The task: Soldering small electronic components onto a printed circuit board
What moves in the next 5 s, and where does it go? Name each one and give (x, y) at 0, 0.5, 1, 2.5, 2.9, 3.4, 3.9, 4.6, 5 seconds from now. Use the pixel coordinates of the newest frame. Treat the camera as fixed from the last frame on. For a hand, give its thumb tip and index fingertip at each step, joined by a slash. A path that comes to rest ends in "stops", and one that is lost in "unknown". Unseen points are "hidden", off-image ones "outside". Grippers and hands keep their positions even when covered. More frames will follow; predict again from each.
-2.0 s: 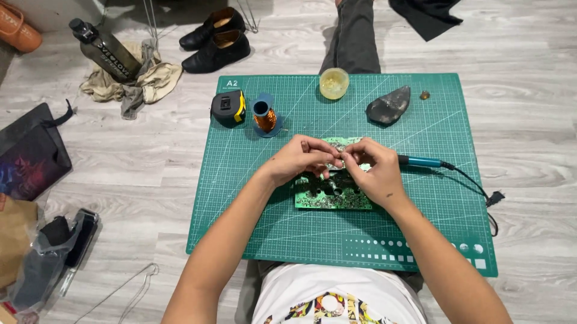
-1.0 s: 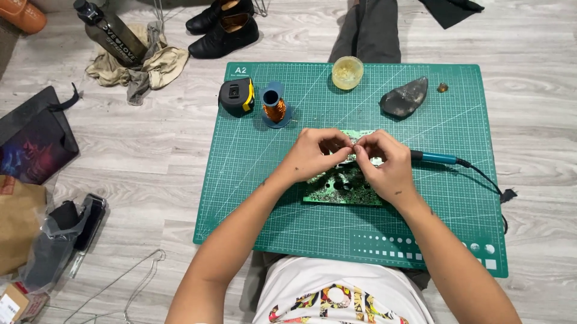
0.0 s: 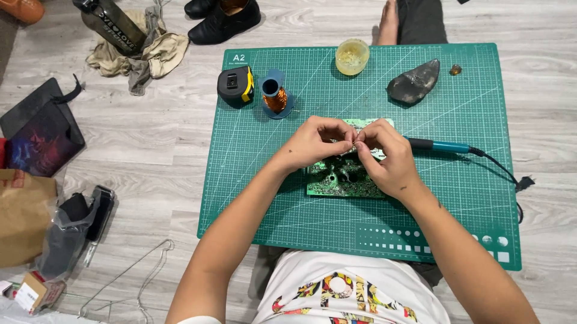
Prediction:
left hand: (349, 146)/(350, 144) (354, 130)/(355, 128) (349, 137)/(357, 130) (350, 134)/(354, 136) (351, 133)/(356, 130) (352, 142)/(357, 140) (355, 135)/(353, 135) (350, 138)/(356, 140) (347, 132)/(350, 126)
right hand: (356, 140)/(357, 142) (362, 135)/(359, 136) (367, 128)/(365, 130) (355, 138)/(360, 129) (366, 134)/(364, 134) (361, 139)/(365, 141) (360, 138)/(364, 141) (361, 138)/(362, 140) (367, 135)/(367, 136)

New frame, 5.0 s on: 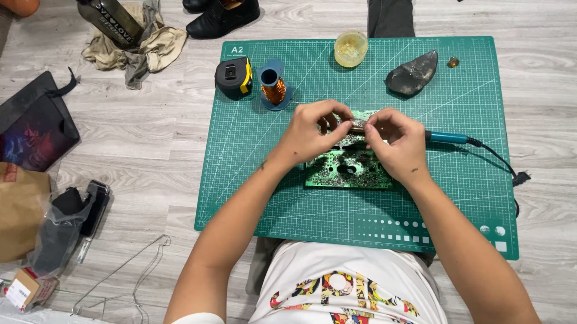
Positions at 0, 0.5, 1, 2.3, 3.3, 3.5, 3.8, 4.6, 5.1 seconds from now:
left hand: (348, 123)/(351, 117) (357, 125)/(358, 121) (354, 126)/(356, 123) (357, 125)/(351, 129) (356, 126)/(358, 127) (356, 124)/(357, 128) (358, 127)/(358, 130) (355, 122)/(356, 118) (356, 128)/(359, 125)

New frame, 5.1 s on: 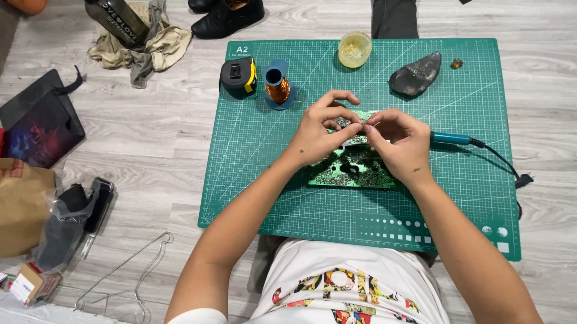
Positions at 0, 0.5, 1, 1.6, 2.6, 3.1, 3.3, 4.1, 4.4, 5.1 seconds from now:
small electronic component with wire leads: (364, 125) (359, 126) (360, 126) (361, 128) (361, 129) (361, 127) (358, 129) (368, 136) stops
left hand: (357, 125)/(360, 122) (357, 128)/(358, 129) (360, 127)/(361, 128) (359, 129)/(363, 132) (358, 133)/(361, 134) (356, 130)/(358, 128) (354, 129)/(360, 114) (363, 139)/(367, 130) stops
right hand: (368, 125)/(372, 124) (366, 128)/(366, 124) (362, 126)/(362, 120) (359, 129)/(361, 123) (369, 130)/(367, 128) (367, 128)/(366, 130) (368, 128)/(367, 130) (371, 134)/(365, 139) stops

